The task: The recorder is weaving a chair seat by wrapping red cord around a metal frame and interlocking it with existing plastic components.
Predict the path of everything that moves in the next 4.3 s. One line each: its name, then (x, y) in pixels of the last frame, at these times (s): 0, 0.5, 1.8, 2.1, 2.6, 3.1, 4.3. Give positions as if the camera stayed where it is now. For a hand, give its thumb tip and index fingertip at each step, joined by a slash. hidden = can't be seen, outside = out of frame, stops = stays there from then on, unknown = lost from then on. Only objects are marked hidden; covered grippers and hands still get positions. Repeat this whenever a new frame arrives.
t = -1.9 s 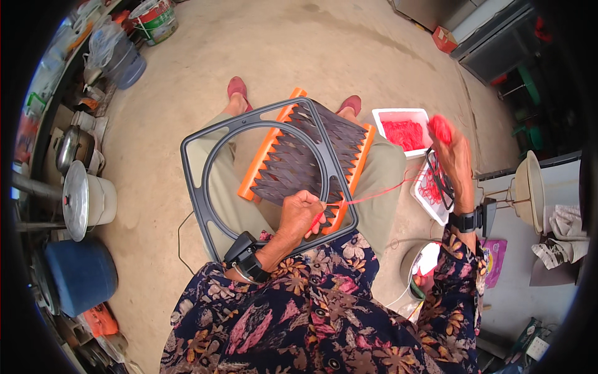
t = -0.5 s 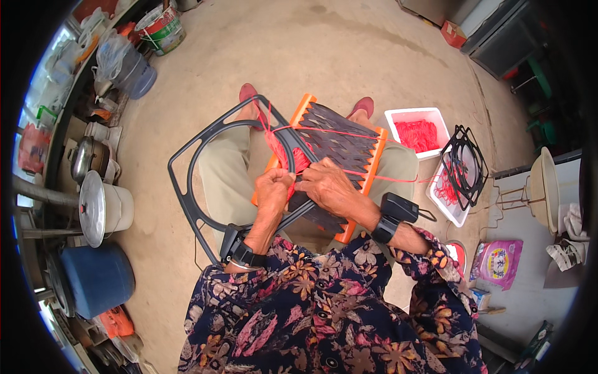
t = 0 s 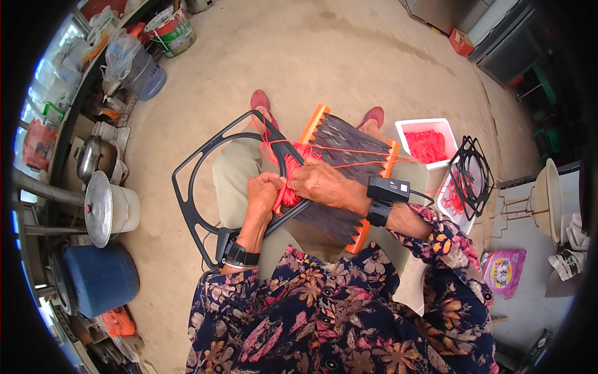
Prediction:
dark square frame with inner ring: (239, 187) (247, 182) (283, 196) (284, 194) (285, 192) (285, 190) (287, 179)
bundle of red cord: (292, 182) (294, 192) (383, 216) (489, 270) (385, 245) (446, 270) (328, 173)
left hand: (282, 177)/(283, 182) (280, 185)/(281, 189) (334, 209)/(332, 212) (336, 204)/(333, 205) (335, 206)/(332, 208) (337, 204)/(335, 207) (344, 199)/(343, 201)
right hand: (300, 189)/(296, 185) (302, 193)/(299, 180) (391, 194)/(384, 191) (488, 260)/(489, 265) (374, 237)/(375, 238) (450, 255)/(448, 267) (353, 182)/(348, 185)

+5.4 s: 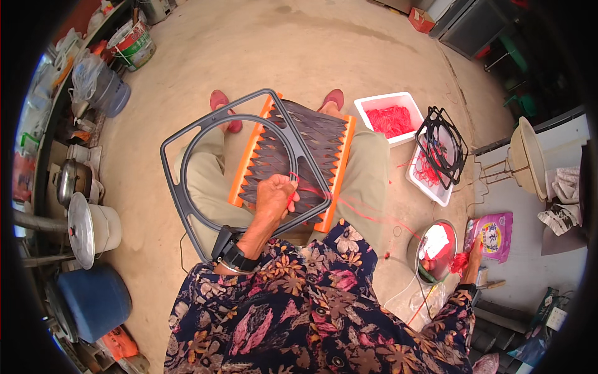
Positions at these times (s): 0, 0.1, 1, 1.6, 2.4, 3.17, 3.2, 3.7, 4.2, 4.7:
dark square frame with inner ring: (240, 174) (242, 173) (247, 178) (261, 181) (239, 164) (223, 171) (221, 169) (231, 164) (235, 161) (250, 171)
bundle of red cord: (465, 257) (456, 249) (410, 219) (291, 174) (297, 182) (463, 229) (464, 234) (345, 199) (406, 171) (442, 183)
left hand: (296, 181)/(295, 186) (297, 181)/(296, 184) (302, 187)/(301, 190) (324, 202)/(325, 205) (287, 179)/(292, 177) (279, 167)/(285, 173) (279, 165)/(285, 171) (283, 162)/(288, 167) (292, 161)/(303, 166) (307, 179)/(314, 185)
right hand: (481, 232)/(473, 237) (461, 232)/(462, 234) (405, 208)/(404, 205) (297, 188)/(287, 175) (304, 190)/(308, 191) (469, 217)/(467, 211) (469, 222)/(470, 220) (339, 195)/(332, 187) (396, 164)/(398, 157) (430, 180)/(434, 175)

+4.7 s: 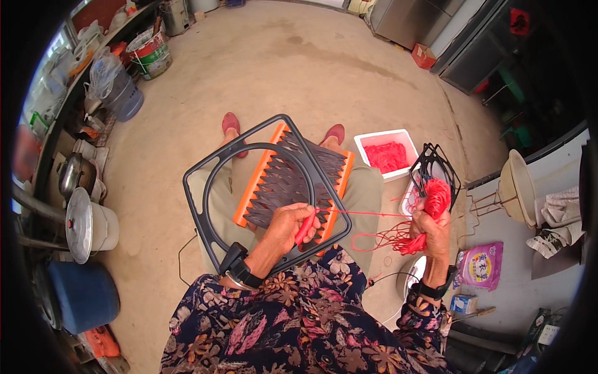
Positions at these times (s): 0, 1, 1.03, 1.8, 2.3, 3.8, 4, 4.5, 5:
dark square frame with inner ring: (260, 194) (260, 207) (262, 206) (261, 197) (240, 197) (244, 202) (253, 204) (261, 204) (260, 205)
bundle of red cord: (428, 215) (415, 153) (407, 149) (304, 198) (295, 216) (437, 261) (359, 234) (386, 237) (386, 236)
left hand: (310, 207)/(315, 212) (313, 221)/(317, 227) (314, 221)/(317, 228) (317, 211)/(319, 215) (291, 203)/(290, 204) (296, 206)/(298, 210) (302, 210)/(305, 214) (309, 216)/(310, 219) (311, 217)/(314, 224)
right hand: (417, 213)/(421, 208) (404, 154)/(411, 135) (392, 154)/(398, 133) (306, 188)/(299, 186) (307, 223)/(301, 220) (438, 247)/(437, 244) (354, 236)/(351, 227) (380, 238)/(381, 243) (379, 237)/(380, 239)

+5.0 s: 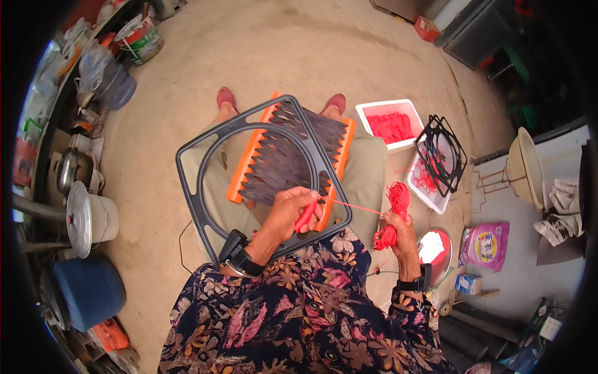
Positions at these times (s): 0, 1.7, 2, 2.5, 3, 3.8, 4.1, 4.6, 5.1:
dark square frame with inner ring: (258, 180) (255, 188) (252, 184) (256, 183) (244, 173) (233, 170) (229, 169) (243, 174) (248, 177)
bundle of red cord: (394, 213) (392, 194) (404, 164) (278, 158) (297, 178) (335, 166) (457, 228) (354, 204) (382, 205)
left hand: (314, 192)/(318, 199) (311, 200)/(314, 204) (309, 195)/(311, 201) (317, 197)/(318, 205) (302, 178)/(306, 188) (288, 171)/(288, 175) (284, 172)/(285, 177) (297, 179)/(301, 185) (304, 183)/(305, 186)
right hand: (388, 214)/(389, 217) (385, 198)/(388, 201) (397, 171)/(396, 171) (298, 149)/(292, 137) (311, 167)/(301, 168) (338, 163)/(328, 153) (466, 213)/(462, 216) (345, 205)/(344, 207) (373, 199)/(378, 208)

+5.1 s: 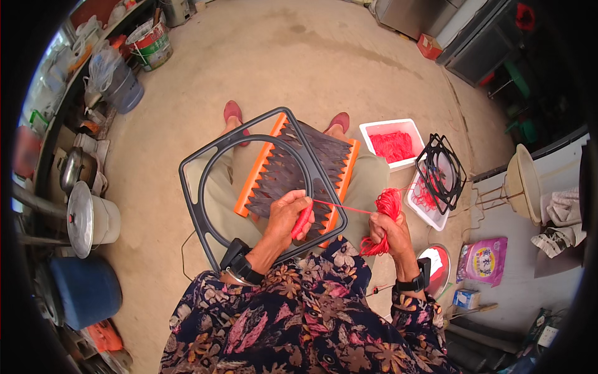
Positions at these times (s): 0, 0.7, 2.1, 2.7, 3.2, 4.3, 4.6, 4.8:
dark square frame with inner ring: (255, 192) (265, 194) (235, 189) (224, 168) (233, 161) (265, 153) (270, 166) (272, 169)
bundle of red cord: (385, 220) (281, 186) (293, 202) (484, 240) (471, 243) (423, 198) (393, 134) (350, 140)
left hand: (309, 198)/(310, 202) (324, 211)/(325, 218) (286, 188)/(285, 190) (262, 157)/(267, 164) (294, 151)/(303, 157) (337, 166)/(339, 172) (341, 185)/(345, 193) (337, 185)/(345, 191)
right hand: (376, 214)/(381, 222) (284, 194)/(271, 189) (309, 207)/(307, 206) (487, 230)/(486, 239) (469, 235)/(471, 233) (411, 196)/(410, 198) (398, 164)/(392, 121) (359, 168)/(350, 132)

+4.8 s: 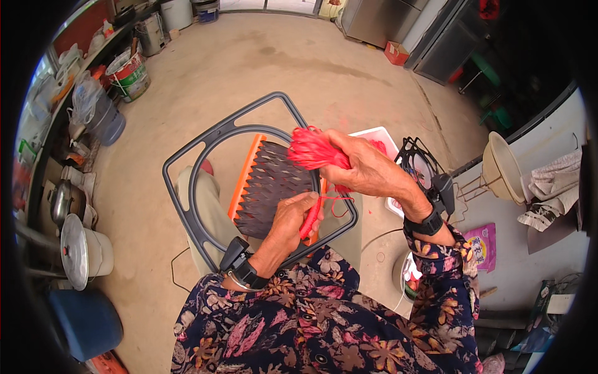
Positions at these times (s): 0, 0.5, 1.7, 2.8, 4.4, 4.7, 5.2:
dark square frame with inner ring: (254, 187) (255, 188) (259, 200) (231, 195) (247, 201) (250, 204) (256, 209)
bundle of red cord: (318, 152) (365, 200) (325, 164) (293, 206) (358, 232) (392, 237) (373, 163)
left hand: (314, 195)/(322, 199) (312, 196)/(326, 196) (323, 215)/(323, 219) (290, 197)/(292, 201) (298, 205)/(300, 212) (302, 211)/(304, 216) (317, 226)/(315, 228)
right hand: (328, 175)/(318, 146) (354, 207)/(355, 205) (345, 181)/(331, 155) (304, 205)/(304, 203) (361, 227)/(357, 226) (383, 232)/(387, 227) (359, 174)/(366, 151)

